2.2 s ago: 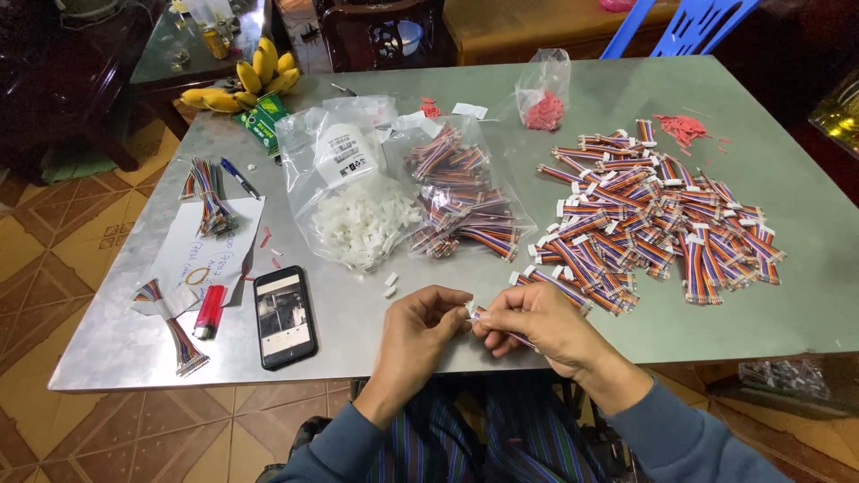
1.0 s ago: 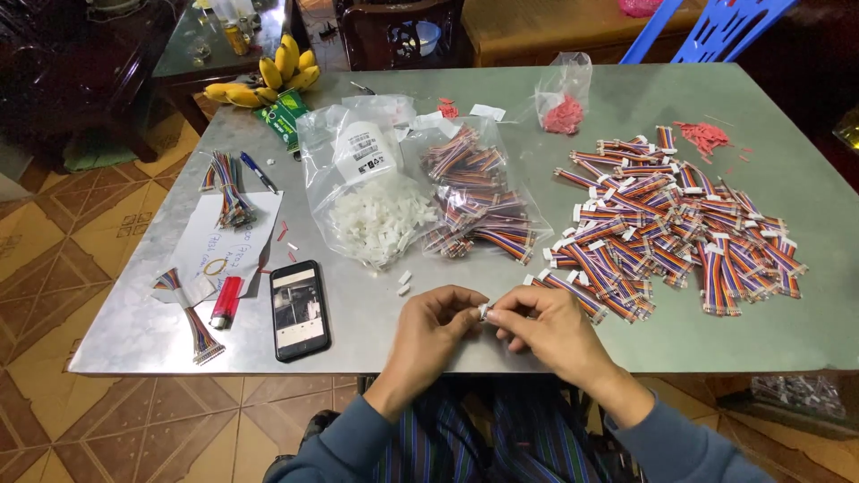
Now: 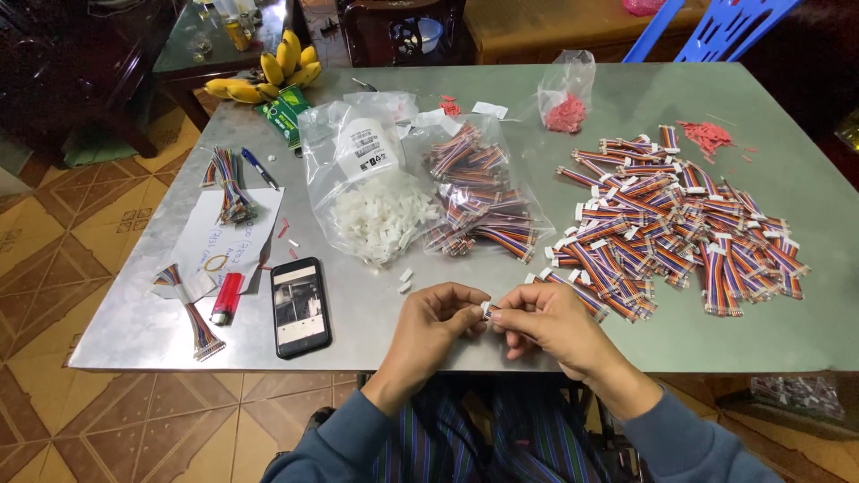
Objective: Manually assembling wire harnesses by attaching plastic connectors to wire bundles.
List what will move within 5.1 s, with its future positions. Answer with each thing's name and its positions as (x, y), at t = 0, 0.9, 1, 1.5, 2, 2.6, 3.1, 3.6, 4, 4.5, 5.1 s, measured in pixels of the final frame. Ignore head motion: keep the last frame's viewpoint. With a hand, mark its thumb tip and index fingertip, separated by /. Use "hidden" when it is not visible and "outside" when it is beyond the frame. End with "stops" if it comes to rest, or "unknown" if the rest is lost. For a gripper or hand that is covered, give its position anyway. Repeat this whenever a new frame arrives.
multicolored ribbon wire bundle: (499, 314) (498, 313) (497, 313) (494, 312) (505, 324) (501, 309) (498, 308) (551, 324) (573, 311) (564, 297) (542, 336)
small white plastic connector: (485, 310) (486, 309) (485, 310) (485, 308) (492, 308) (489, 312) (487, 315) (525, 284) (548, 272) (538, 287) (510, 308)
left hand: (482, 311)/(487, 301) (479, 310)/(486, 300) (478, 309)/(485, 300) (483, 296)/(484, 316) (487, 299)/(487, 319) (487, 296)/(487, 315) (483, 292)/(481, 314) (482, 294)/(486, 285) (523, 274)/(522, 261) (465, 290)/(468, 272) (507, 296)/(504, 302)
right hand: (491, 319)/(492, 319) (486, 322)/(489, 324) (489, 325)/(490, 327) (490, 311)/(490, 319) (492, 308)/(494, 322) (487, 311)/(491, 321) (490, 314)/(497, 333) (525, 293)/(525, 314) (547, 283)/(543, 293) (554, 285)/(548, 290) (517, 314)/(512, 313)

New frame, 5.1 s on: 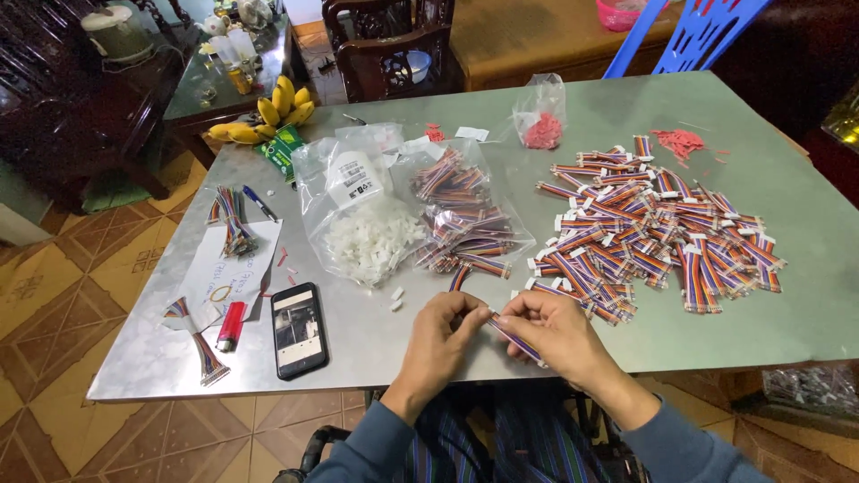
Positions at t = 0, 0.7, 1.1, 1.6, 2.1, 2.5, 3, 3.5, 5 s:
multicolored ribbon wire bundle: (519, 341) (532, 298) (553, 290) (548, 293) (542, 297) stops
small white plastic connector: (491, 317) (511, 293) (530, 287) stops
multicolored ribbon wire bundle: hidden hidden hidden (455, 285) (483, 315) (485, 327) (491, 344) (490, 375) (498, 315)
left hand: (489, 306)/(489, 312) (460, 324)/(444, 291) (445, 317)/(439, 293) (464, 310)/(456, 316) (486, 338)/(489, 348) (487, 347)/(483, 363) (484, 350)/(484, 350) (482, 339)/(474, 343) (411, 308)/(405, 313)
right hand: (500, 322)/(496, 323) (514, 295)/(522, 301) (548, 287)/(554, 289) (512, 306)/(512, 291) (475, 328)/(475, 328) (475, 329)/(485, 342) (479, 325)/(496, 342) (474, 349)/(488, 365) (495, 313)/(498, 327)

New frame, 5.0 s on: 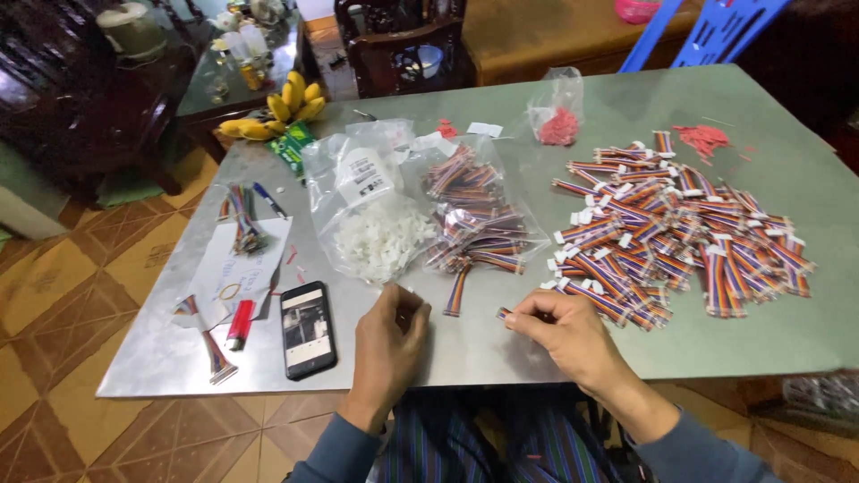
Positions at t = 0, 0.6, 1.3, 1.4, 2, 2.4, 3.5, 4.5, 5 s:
multicolored ribbon wire bundle: (513, 318) (504, 323) (497, 325) (496, 327) (499, 328) (502, 331) (501, 332) (505, 333) (498, 333)
small white plastic connector: hidden (483, 316) (482, 318) (483, 319) (487, 323) (492, 327) stops
left hand: (422, 310)/(416, 315) (481, 316)/(478, 314) (479, 317)/(486, 306) (481, 317)/(488, 308) (486, 320)/(493, 313) (489, 323)/(495, 316) (490, 333)/(495, 324) (489, 336)/(496, 322) (483, 335)/(491, 325)
right hand: (509, 316)/(512, 331) (502, 324)/(502, 336) (498, 326)/(494, 338) (498, 326)/(494, 339) (501, 328)/(502, 344) (504, 330)/(510, 350) (501, 335)/(501, 344) stops

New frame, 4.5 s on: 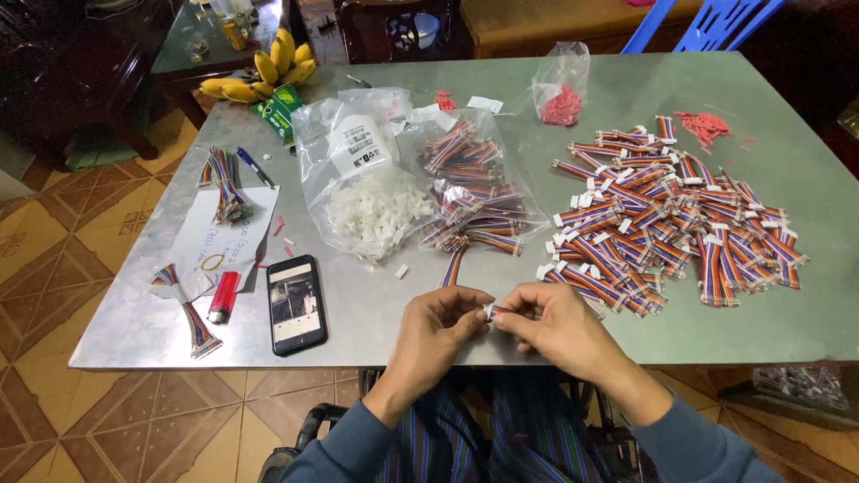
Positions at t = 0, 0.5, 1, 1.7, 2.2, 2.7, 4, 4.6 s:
multicolored ribbon wire bundle: (501, 314) (493, 313) (486, 315) (496, 310) (490, 315) (533, 298) (507, 313) hidden
small white plastic connector: (489, 311) (485, 312) (482, 309) hidden hidden (514, 282) (491, 304) hidden
multicolored ribbon wire bundle: (452, 268) (452, 268) (452, 268) (452, 268) (452, 268) (452, 268) (468, 284) (481, 295)
left hand: (485, 316)/(492, 303) (478, 315)/(487, 305) (480, 297)/(482, 315) (479, 294)/(479, 316) (478, 300)/(478, 323) (453, 287)/(443, 265) (477, 300)/(487, 304) (492, 308)/(487, 325)
right hand: (493, 321)/(496, 322) (490, 316)/(491, 321) (487, 313)/(486, 323) (484, 316)/(488, 326) (485, 319)/(493, 339) (516, 291)/(513, 299) (496, 314)/(495, 319) (490, 327)/(499, 338)

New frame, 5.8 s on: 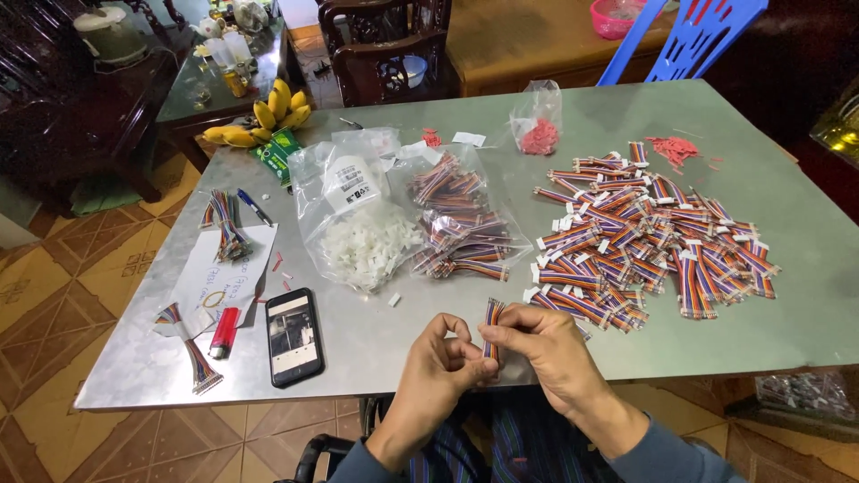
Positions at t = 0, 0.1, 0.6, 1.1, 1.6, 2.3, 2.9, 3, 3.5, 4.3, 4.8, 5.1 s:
multicolored ribbon wire bundle: (491, 331) (494, 333) (489, 376) (501, 384) (469, 337) (491, 325) (488, 318) (485, 321) (480, 325) (488, 332) stops
small white plastic connector: (393, 299) (393, 299) (393, 299) (393, 299) (393, 299) (431, 309) (469, 318) (469, 320) (467, 319) (476, 327) (480, 333) (477, 335)
left hand: (497, 362)/(467, 342) (498, 363)/(467, 348) (481, 337)/(483, 340) (490, 345)/(480, 351) (466, 326)/(461, 337) (405, 303)/(400, 304) (466, 317)/(466, 313) (463, 314)/(468, 308) (464, 313)/(472, 306) (472, 321)/(481, 316) (476, 336)/(481, 321) (473, 333)/(480, 325)
right hand: (482, 331)/(499, 345) (482, 333)/(502, 346) (474, 352)/(487, 363) (479, 358)/(497, 372) (471, 341)/(467, 347) (487, 325)/(490, 339) (490, 320)/(484, 329) (488, 322)/(482, 328) (482, 326)/(476, 336) (488, 330)/(493, 349) (492, 337)/(489, 349) (484, 336)/(486, 350)

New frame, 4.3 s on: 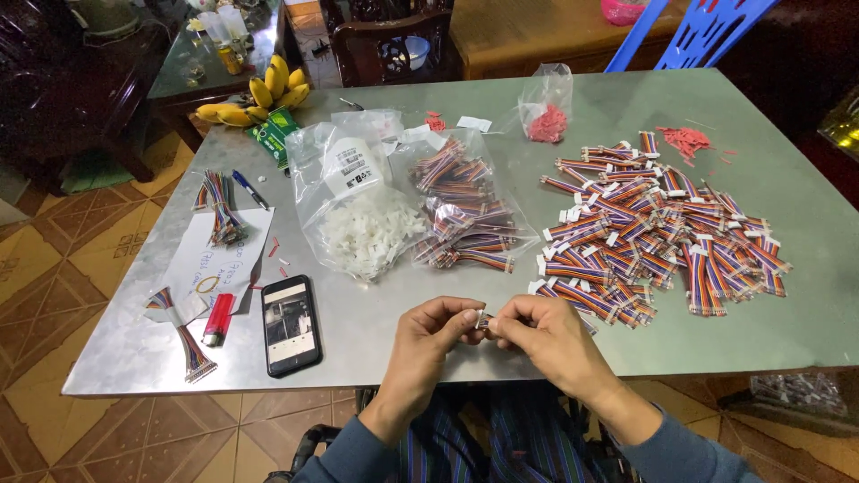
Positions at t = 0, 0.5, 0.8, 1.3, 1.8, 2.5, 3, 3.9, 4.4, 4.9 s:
multicolored ribbon wire bundle: (491, 325) (494, 332) (489, 329) (486, 325) (491, 325) (487, 328) (479, 330) (486, 323) (482, 323) (558, 288)
small white plastic connector: (481, 319) (485, 326) (480, 328) (476, 322) (477, 323) (475, 326) (474, 325) (476, 331) (509, 307) (538, 286)
left hand: (476, 313)/(485, 308) (479, 328)/(484, 312) (476, 325)/(483, 317) (475, 322)/(481, 317) (476, 323)/(481, 317) (471, 325)/(482, 318) (474, 311)/(473, 330) (475, 309)/(472, 328) (475, 308)/(473, 329) (505, 277)/(504, 250)
right hand: (492, 322)/(497, 342) (496, 329)/(492, 341) (488, 328)/(489, 342) (483, 325)/(483, 338) (482, 332)/(485, 341) (481, 333)/(482, 340) (480, 325)/(477, 337) (479, 330)/(484, 343) (478, 326)/(479, 343) (541, 296)/(550, 287)

